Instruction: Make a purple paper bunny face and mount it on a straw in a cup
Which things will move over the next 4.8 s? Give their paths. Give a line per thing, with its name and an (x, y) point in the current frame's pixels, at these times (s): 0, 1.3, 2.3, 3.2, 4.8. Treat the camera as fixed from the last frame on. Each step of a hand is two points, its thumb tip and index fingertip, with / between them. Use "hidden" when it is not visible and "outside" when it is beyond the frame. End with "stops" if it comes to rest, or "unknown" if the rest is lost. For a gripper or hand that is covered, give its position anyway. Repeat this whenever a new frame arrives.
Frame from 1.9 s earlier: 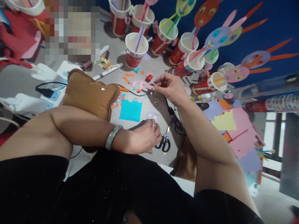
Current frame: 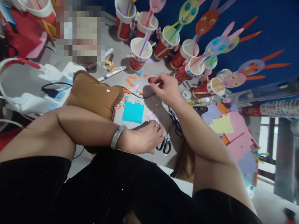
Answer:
left hand: (155, 152)/(158, 132) (155, 95)/(156, 92) unknown
right hand: (150, 85)/(150, 85) (165, 113)/(164, 115) (171, 114)/(168, 115) (167, 152)/(160, 152) (160, 133)/(155, 133)

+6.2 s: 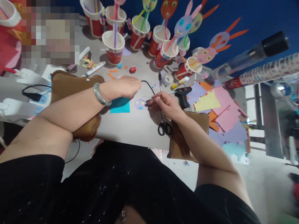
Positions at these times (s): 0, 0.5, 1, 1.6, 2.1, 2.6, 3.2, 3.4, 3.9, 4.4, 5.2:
purple paper bunny face: (140, 104) (140, 104) (140, 104) (140, 104) (140, 104) (140, 104) (143, 110) stops
small pink paper piece: hidden hidden hidden hidden hidden hidden (150, 86) (152, 85) (154, 79) (157, 84) (155, 86)
left hand: (132, 95)/(133, 94) (133, 95)/(134, 94) (125, 108)/(128, 111) (130, 108)/(131, 109) (129, 106)/(132, 109) (136, 102)/(137, 101) (150, 89)/(155, 82) (152, 86)/(153, 84) (154, 82)/(153, 79) (155, 84)/(153, 83) (153, 84)/(151, 82)
right hand: (153, 97)/(150, 98) (153, 102)/(149, 103) (153, 109)/(148, 112) (154, 126)/(150, 129) (146, 104)/(142, 103) (152, 120)/(146, 123) (152, 110)/(148, 112) (150, 92)/(152, 90) (157, 79)/(163, 82) (151, 88)/(159, 79) (149, 88)/(153, 92)

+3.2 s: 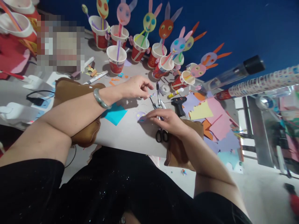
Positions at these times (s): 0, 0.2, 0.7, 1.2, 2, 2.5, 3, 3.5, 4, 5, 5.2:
small pink paper piece: (149, 95) (151, 95) (153, 89) (155, 94) (153, 95) (153, 91) (156, 91) (153, 94) (153, 96) (149, 97) (148, 99)
left hand: (149, 97)/(153, 92) (150, 96)/(152, 93) (152, 91)/(152, 89) (153, 94)/(151, 92) (151, 94)/(149, 91) (153, 88)/(154, 86) (152, 89)/(151, 91) (154, 91)/(152, 94) (154, 95)/(152, 95) (149, 99)/(148, 99) (148, 99)/(148, 101)
right hand: (150, 118)/(146, 119) (149, 101)/(150, 99) (155, 89)/(160, 92) (150, 97)/(156, 89) (147, 97)/(152, 100) (151, 93)/(154, 96) (154, 92)/(156, 96) (149, 94)/(155, 98) (149, 96)/(156, 99) (146, 96)/(151, 102) (145, 98)/(150, 102)

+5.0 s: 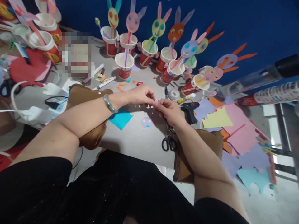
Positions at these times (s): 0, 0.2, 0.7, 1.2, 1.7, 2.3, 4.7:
small pink paper piece: (156, 103) (154, 105) (154, 106) (153, 106) (153, 106) (149, 106) (148, 109)
left hand: (155, 105)/(154, 105) (154, 105)/(154, 107) (154, 103)/(154, 106) (151, 105)/(152, 106) (154, 104)/(152, 107) (147, 102)/(147, 105) (138, 104)/(148, 107)
right hand: (152, 103)/(157, 107) (151, 104)/(157, 108) (156, 104)/(159, 109) (154, 110)/(157, 110) (154, 111)/(149, 112) (151, 112)/(149, 112) (182, 101)/(188, 98)

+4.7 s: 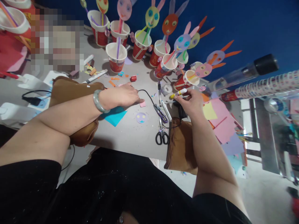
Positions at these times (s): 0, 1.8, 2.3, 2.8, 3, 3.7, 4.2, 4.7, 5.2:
yellow glue pen: (178, 94) (164, 94) (105, 55) (151, 102) (148, 103) (147, 102) (147, 102) (146, 104) (148, 103)
right hand: (174, 96)/(180, 93) (155, 92)/(157, 95) (101, 53)/(108, 56) (146, 104)/(148, 103) (144, 105)/(144, 105) stops

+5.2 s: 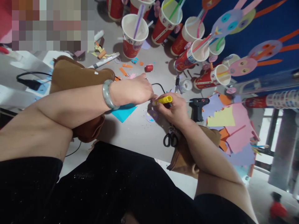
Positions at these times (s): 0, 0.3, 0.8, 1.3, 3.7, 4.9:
yellow glue pen: (164, 100) (165, 99) (168, 99) (165, 101) (164, 108) (164, 108)
right hand: (156, 102)/(157, 103) (157, 102)/(158, 103) (160, 100)/(162, 100) (158, 102)/(159, 102) (157, 109)/(156, 108) (154, 111)/(154, 109)

